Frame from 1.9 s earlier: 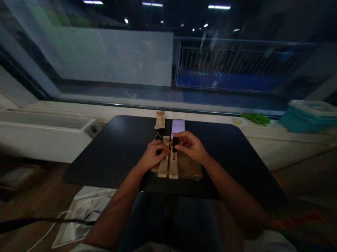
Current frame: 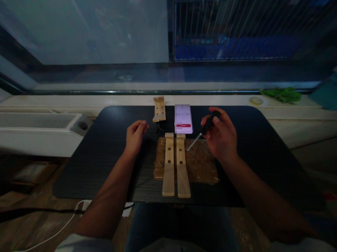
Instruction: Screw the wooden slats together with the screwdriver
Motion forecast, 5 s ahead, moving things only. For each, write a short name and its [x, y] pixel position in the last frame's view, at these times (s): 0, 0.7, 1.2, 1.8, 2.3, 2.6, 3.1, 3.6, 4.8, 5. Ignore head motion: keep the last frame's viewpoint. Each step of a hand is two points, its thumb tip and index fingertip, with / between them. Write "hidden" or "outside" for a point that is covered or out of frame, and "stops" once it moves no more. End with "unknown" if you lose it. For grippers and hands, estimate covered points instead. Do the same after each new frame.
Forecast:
black-handled screwdriver: [204, 130] [204, 130] [204, 130] [202, 130] [208, 127] [215, 127] [212, 121] [209, 123] hidden hidden
curved wooden slat with two holes: [157, 111] [157, 111] [157, 111] [157, 109] [147, 102] [161, 116] [194, 148] [195, 153] [193, 161] [193, 162]
left hand: [145, 122]/[147, 129] [150, 124]/[148, 119] [155, 122]/[156, 118] [156, 119]/[157, 118] [148, 116]/[147, 115] [156, 134]/[154, 130] [185, 175]/[186, 168] [181, 175]/[188, 171] [180, 167]/[194, 163] [179, 167]/[194, 163]
right hand: [213, 117]/[211, 111] [213, 116]/[210, 111] [213, 116]/[210, 111] [211, 117]/[209, 111] [214, 114]/[212, 109] [211, 111]/[208, 112] [196, 119]/[196, 117] [195, 124]/[198, 123] [189, 139]/[188, 138] [190, 140]/[189, 138]

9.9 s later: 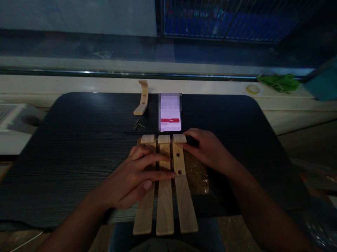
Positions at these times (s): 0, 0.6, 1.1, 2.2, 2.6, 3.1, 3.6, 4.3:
left hand: [155, 184]/[176, 177] [152, 183]/[173, 170] [156, 184]/[177, 171] [159, 184]/[178, 172] [159, 185]/[179, 172] [158, 185]/[179, 172] [158, 187]/[179, 172] [138, 170]/[154, 166]

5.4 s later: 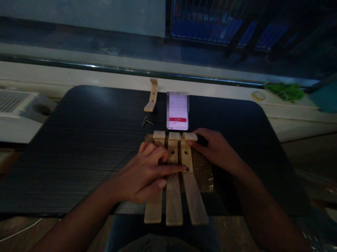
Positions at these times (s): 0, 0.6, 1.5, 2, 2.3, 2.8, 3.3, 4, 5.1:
curved wooden slat with two holes: [188, 173] [188, 173] [188, 174] [188, 173] [188, 174] [188, 173] [188, 174] [189, 174] [184, 167]

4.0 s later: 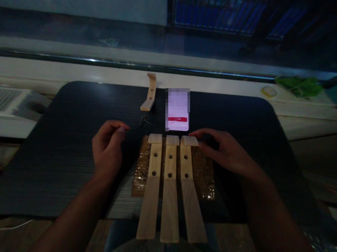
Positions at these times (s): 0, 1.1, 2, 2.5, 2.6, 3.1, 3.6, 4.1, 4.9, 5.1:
black-handled screwdriver: [209, 141] [207, 137] [206, 137] [203, 138] [203, 138] [205, 138] [205, 139] [203, 136] stops
curved wooden slat with two holes: [187, 180] [183, 171] [184, 170] [184, 172] [184, 173] [185, 175] [185, 175] [183, 171] stops
small dark screw: hidden [142, 119] [125, 109] [153, 149] [171, 157] [185, 158] [187, 156] hidden hidden hidden
left hand: [123, 130]/[127, 129] [139, 119]/[140, 120] [126, 107]/[127, 102] [157, 157]/[152, 152] [171, 164]/[169, 159] [181, 159]/[184, 159] [183, 158]/[187, 156] [186, 154]/[187, 153] stops
right hand: [196, 143]/[188, 137] [194, 138]/[188, 138] [193, 141]/[188, 139] [189, 145]/[187, 139] [189, 145]/[187, 139] [189, 145]/[187, 139] [193, 144]/[188, 139] [193, 140]/[187, 137] stops

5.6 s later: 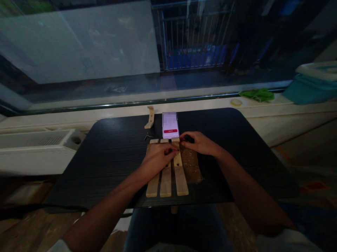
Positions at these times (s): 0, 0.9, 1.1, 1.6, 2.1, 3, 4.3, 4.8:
black-handled screwdriver: [189, 139] [187, 141] [187, 140] [187, 140] [187, 140] [188, 141] [193, 139] [207, 135]
right hand: [181, 143]/[178, 142] [177, 145]/[176, 143] [178, 145]/[178, 144] [179, 145]/[178, 144] [178, 145]/[177, 144] [178, 144]/[178, 143] [182, 145]/[184, 140] [220, 106]/[218, 135]

